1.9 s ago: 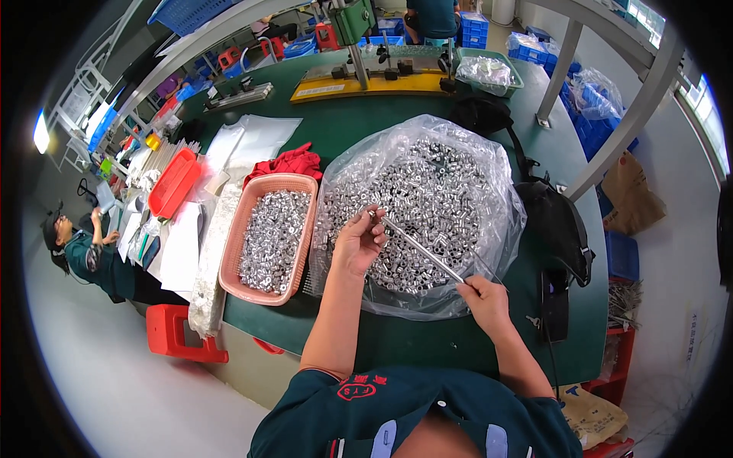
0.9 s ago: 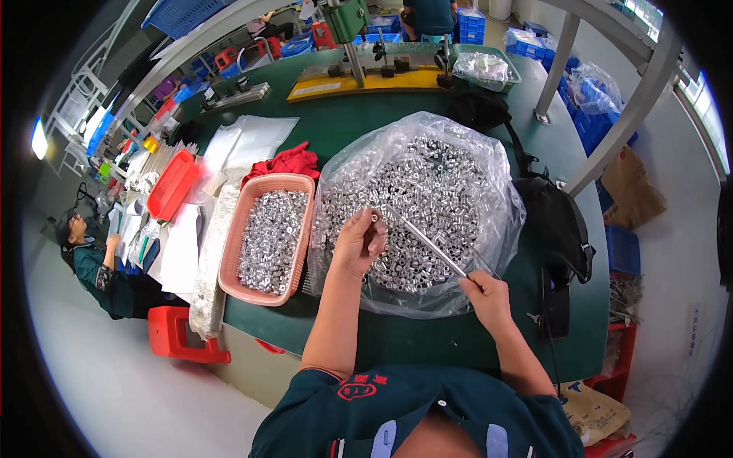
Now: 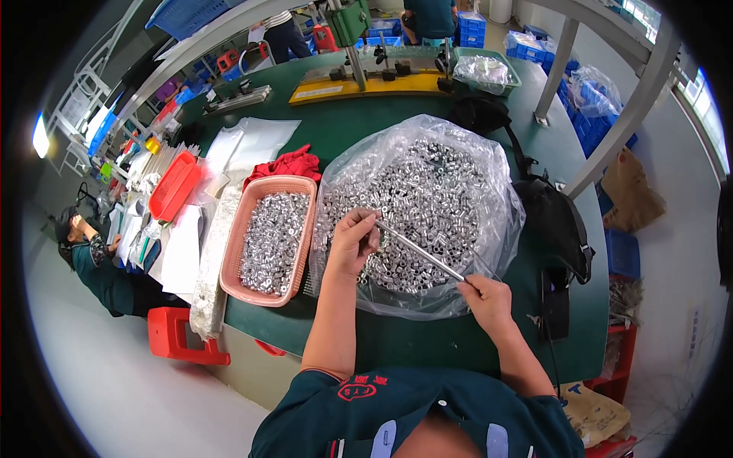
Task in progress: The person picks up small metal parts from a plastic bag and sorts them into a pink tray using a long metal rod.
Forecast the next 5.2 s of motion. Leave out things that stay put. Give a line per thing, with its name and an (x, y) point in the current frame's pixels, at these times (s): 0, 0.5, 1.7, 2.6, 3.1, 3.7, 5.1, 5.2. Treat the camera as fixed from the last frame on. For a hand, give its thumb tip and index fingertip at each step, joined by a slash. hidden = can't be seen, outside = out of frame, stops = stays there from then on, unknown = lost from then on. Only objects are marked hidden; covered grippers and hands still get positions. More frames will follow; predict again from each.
long metal rod: (421, 252) (425, 242) (411, 255) (473, 222) (468, 223) (463, 224) (421, 247) (422, 246)
handful of small metal parts: (368, 235) (377, 232) (300, 222) hidden hidden hidden hidden hidden
left hand: (370, 216)/(374, 215) (387, 215)/(393, 213) (275, 210)/(301, 205) (436, 224)/(430, 206) (419, 214)/(411, 211) (433, 228)/(428, 212) (365, 205)/(377, 211) (366, 205)/(378, 210)
right hand: (463, 286)/(468, 282) (459, 282)/(465, 281) (444, 306)/(442, 275) (474, 286)/(471, 283) unknown

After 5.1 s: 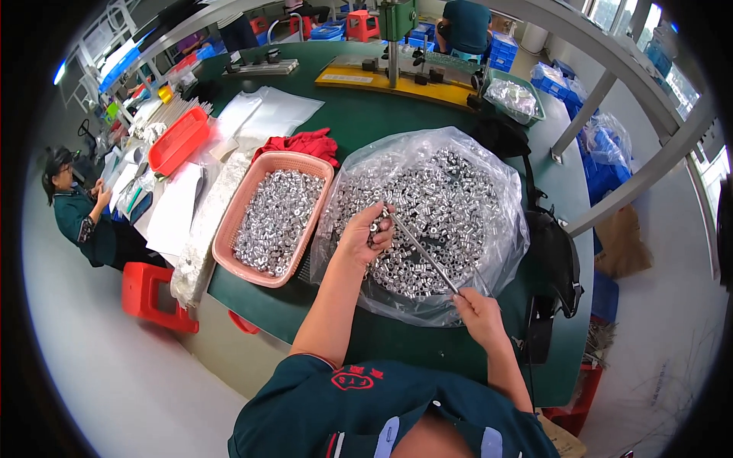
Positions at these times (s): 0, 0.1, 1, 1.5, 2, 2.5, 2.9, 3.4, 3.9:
handful of small metal parts: (377, 227) (378, 226) (392, 236) (386, 232) stops
left hand: (378, 202)/(389, 210) (379, 202)/(390, 209) (391, 206)/(411, 219) (390, 213)/(403, 216) (384, 209)/(393, 216) (385, 208)/(393, 216) (390, 209)/(399, 216) (386, 209)/(395, 221) (384, 205)/(399, 216)
right hand: (456, 300)/(458, 297) (462, 298)/(463, 295) (452, 299)/(454, 296) (460, 296)/(456, 294) (457, 302)/(463, 298) (467, 302)/(471, 297) (469, 298)/(475, 296) (470, 295)/(477, 295) (462, 299)/(468, 300)

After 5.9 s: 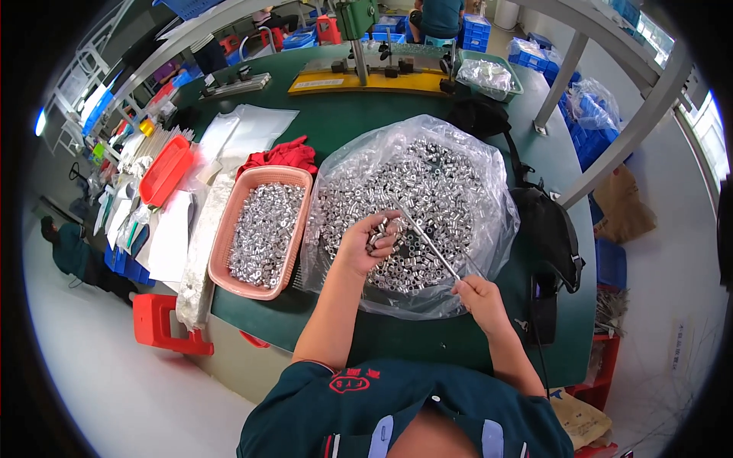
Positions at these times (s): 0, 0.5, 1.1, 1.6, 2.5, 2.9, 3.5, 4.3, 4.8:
long metal rod: (432, 244) (415, 250) (416, 253) (412, 261) (423, 250) (423, 252) (419, 250) (428, 243) (427, 244)
handful of small metal parts: (378, 235) (362, 227) (362, 233) (366, 235) (368, 231) (363, 231) (368, 234) (391, 246) (368, 232)
left hand: (379, 213)/(396, 215) (352, 203)/(366, 209) (361, 205)/(371, 216) (367, 206)/(376, 217) (364, 205)/(380, 211) (362, 208)/(375, 210) (370, 209)/(383, 214) (396, 218)/(411, 224) (368, 213)/(380, 214)
right hand: (458, 284)/(454, 293) (454, 290)/(454, 294) (458, 291)/(461, 293) (456, 291)/(461, 290) (461, 285)/(468, 283) (460, 285)/(465, 283) (460, 287)/(465, 285) (454, 285)/(449, 297) (458, 285)/(454, 294)

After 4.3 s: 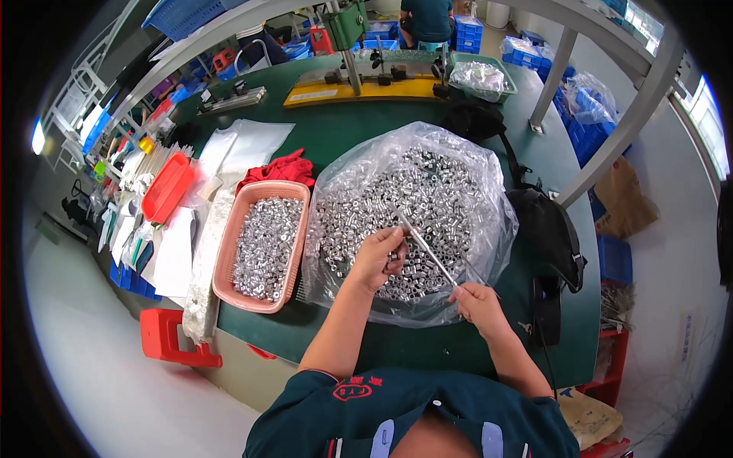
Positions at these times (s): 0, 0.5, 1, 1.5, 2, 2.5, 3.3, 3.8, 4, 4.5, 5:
handful of small metal parts: (392, 254) (368, 241) (365, 245) (388, 250) (373, 248) (367, 246) (384, 248) (368, 240) (364, 241) (371, 243) (360, 237)
left hand: (395, 226)/(410, 231) (367, 222)/(379, 222) (366, 220)/(378, 224) (383, 220)/(405, 229) (376, 225)/(390, 227) (364, 218)/(379, 220) (377, 222)/(401, 226) (366, 221)/(376, 220) (365, 219)/(374, 221) (371, 222)/(389, 222) (355, 217)/(366, 214)
right hand: (456, 290)/(451, 302) (460, 290)/(457, 299) (462, 292)/(465, 293) (456, 292)/(454, 301) (461, 290)/(459, 298) stops

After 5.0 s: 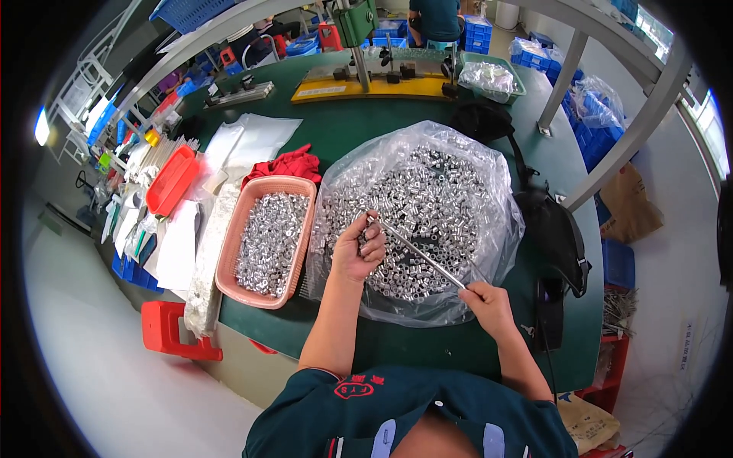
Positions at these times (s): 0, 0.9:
handful of small metal parts: (365, 236) (383, 244)
left hand: (361, 216)/(372, 213) (382, 219)/(402, 226)

